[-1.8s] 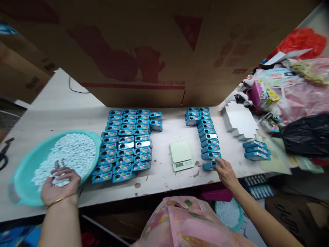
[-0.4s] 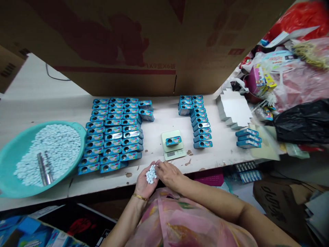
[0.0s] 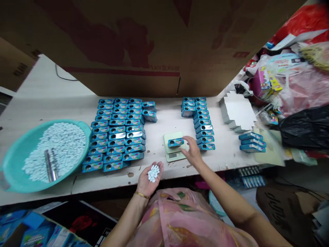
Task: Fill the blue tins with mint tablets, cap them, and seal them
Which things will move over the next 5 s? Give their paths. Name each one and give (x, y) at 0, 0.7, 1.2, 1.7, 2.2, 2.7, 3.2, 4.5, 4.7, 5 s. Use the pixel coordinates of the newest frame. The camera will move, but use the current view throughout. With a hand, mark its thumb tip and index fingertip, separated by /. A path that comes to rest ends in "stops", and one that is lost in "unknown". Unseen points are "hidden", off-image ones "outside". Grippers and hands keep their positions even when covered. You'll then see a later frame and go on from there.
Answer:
blue mint tin: (176, 143) (164, 151) (168, 149) (169, 149) (176, 142) (177, 142) (177, 142) (168, 148) (174, 143) (174, 143)
handful of white mint tablets: (153, 174) (155, 154) (158, 153) (158, 154) (149, 165) (155, 176) (156, 181) (152, 159) (150, 160) (144, 171)
left hand: (153, 167)/(154, 163) (154, 147)/(156, 146) (156, 146)/(158, 145) (157, 146)/(159, 145) (147, 158)/(149, 155) (155, 167)/(157, 164) (158, 171)/(160, 169) (150, 151)/(152, 149) (148, 153)/(150, 151) (142, 164)/(144, 161)
right hand: (178, 151)/(178, 141) (168, 154)/(161, 146) (172, 153)/(165, 146) (175, 153)/(169, 145) (179, 145)/(179, 138) (162, 179)/(157, 172) (161, 183)/(160, 181) (172, 151)/(170, 143) (177, 146)/(177, 140) (178, 147)/(179, 136)

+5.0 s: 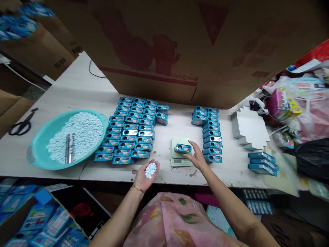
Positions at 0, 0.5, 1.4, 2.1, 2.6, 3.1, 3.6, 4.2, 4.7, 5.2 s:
blue mint tin: (183, 148) (183, 147) (169, 133) (161, 122) stops
blue mint tin: (199, 120) (199, 120) (199, 120) (195, 121) (177, 152) (182, 150) (182, 150) (179, 150) (170, 156) (174, 153)
handful of white mint tablets: (151, 170) (140, 178) (134, 177) (138, 178) (153, 172) (155, 180) (157, 175) (158, 164) (162, 157) (164, 156)
left hand: (149, 163)/(152, 160) (139, 171)/(142, 167) (133, 171)/(135, 167) (138, 172)/(140, 167) (153, 165)/(156, 163) (159, 172)/(161, 170) (160, 167)/(162, 166) (157, 158)/(159, 156) (163, 149)/(164, 148) (164, 149)/(166, 148)
right hand: (186, 153)/(189, 142) (190, 152)/(191, 142) (172, 136)/(171, 130) (196, 119)/(196, 123) (177, 157)/(175, 156) (162, 181)/(160, 179) (163, 176)/(161, 173) (183, 152)/(181, 146) (175, 157)/(167, 150) (179, 156)/(174, 147)

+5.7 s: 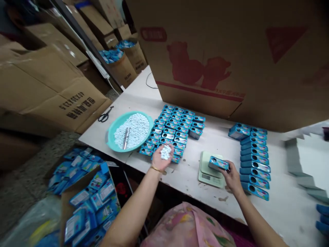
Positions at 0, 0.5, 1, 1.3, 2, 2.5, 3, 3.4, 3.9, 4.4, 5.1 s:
blue mint tin: (219, 163) (219, 167) (219, 164) (219, 164) (213, 163) (209, 170) (215, 163) (219, 165) (219, 165) (219, 165) (204, 167)
handful of white mint tablets: (166, 152) (170, 162) (174, 173) (177, 179) (190, 171) (196, 167) (191, 169) (179, 179) (181, 181) (180, 181) (189, 170)
right hand: (220, 168)/(223, 162) (219, 170)/(223, 163) (238, 186)/(238, 178) (233, 182)/(239, 173) (218, 170)/(218, 161) (214, 175)/(210, 165) (221, 169)/(220, 162) (243, 177)/(247, 167) (249, 179)/(246, 173) (222, 172)/(226, 160) (209, 173)/(206, 162)

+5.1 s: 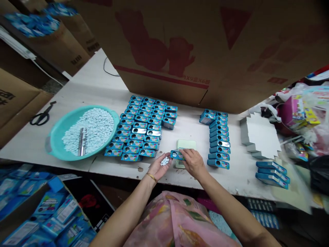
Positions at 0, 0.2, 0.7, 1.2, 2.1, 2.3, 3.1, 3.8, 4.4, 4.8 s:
blue mint tin: (178, 155) (178, 156) (178, 155) (171, 132) (168, 124) stops
blue mint tin: (207, 118) (207, 118) (207, 118) (207, 118) (204, 119) (200, 122) (190, 149) (190, 150) (170, 131) (168, 130)
handful of white mint tablets: (164, 161) (165, 161) (166, 161) (153, 166) (153, 178) (153, 180) (153, 180) (166, 164) (145, 177) (140, 179)
left hand: (166, 154)/(168, 153) (166, 154)/(168, 153) (167, 153)/(169, 153) (155, 161)/(156, 158) (155, 172)/(155, 169) (154, 174)/(155, 171) (154, 174)/(156, 170) (168, 161)/(170, 156) (147, 171)/(149, 167) (142, 175)/(143, 169)
right hand: (183, 160)/(179, 150) (183, 160)/(178, 151) (183, 161)/(177, 151) (173, 135)/(172, 128) (208, 119)/(204, 118) (206, 121)/(202, 122) (204, 152)/(200, 149) (200, 152)/(198, 143) (174, 134)/(172, 127) (202, 117)/(202, 113)

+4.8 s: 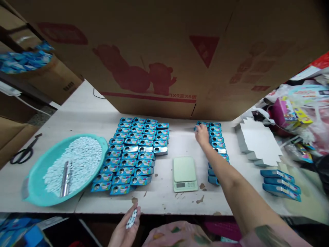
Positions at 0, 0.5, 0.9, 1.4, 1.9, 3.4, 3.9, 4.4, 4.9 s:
blue mint tin: (200, 127) (187, 154) (185, 171) stops
handful of white mint tablets: (132, 219) (146, 212) (149, 211) (149, 213) (163, 209) (141, 219) (157, 205) (161, 207) (177, 184)
left hand: (135, 213)/(135, 204) (148, 205)/(149, 199) (151, 205)/(152, 199) (151, 207)/(153, 199) (167, 202)/(169, 191) (143, 211)/(144, 203) (158, 199)/(159, 193) (163, 195)/(168, 192) (180, 177)/(182, 174)
right hand: (195, 132)/(194, 128) (193, 155)/(189, 155) (194, 173)/(192, 167) (200, 174)/(197, 167) (168, 206)/(164, 200) (191, 147)/(190, 149) (186, 173)/(183, 172) (168, 209)/(161, 202) (181, 178)/(178, 178)

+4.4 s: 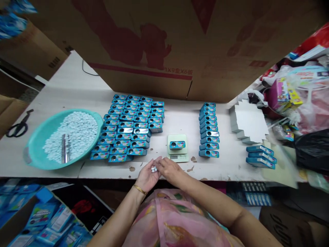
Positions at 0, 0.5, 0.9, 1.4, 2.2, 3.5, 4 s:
handful of white mint tablets: (154, 169) (168, 150) (168, 145) (162, 154) (171, 151) hidden hidden
left hand: (156, 161)/(160, 158) (171, 145)/(173, 143) (174, 146)/(174, 142) (162, 156)/(164, 152) (169, 149)/(171, 148) unknown
right hand: (160, 171)/(154, 165) (172, 147)/(169, 147) (178, 143)/(174, 142) (187, 149)/(182, 148) (172, 150)/(168, 149) (193, 166)/(191, 165) (189, 189)/(187, 185)

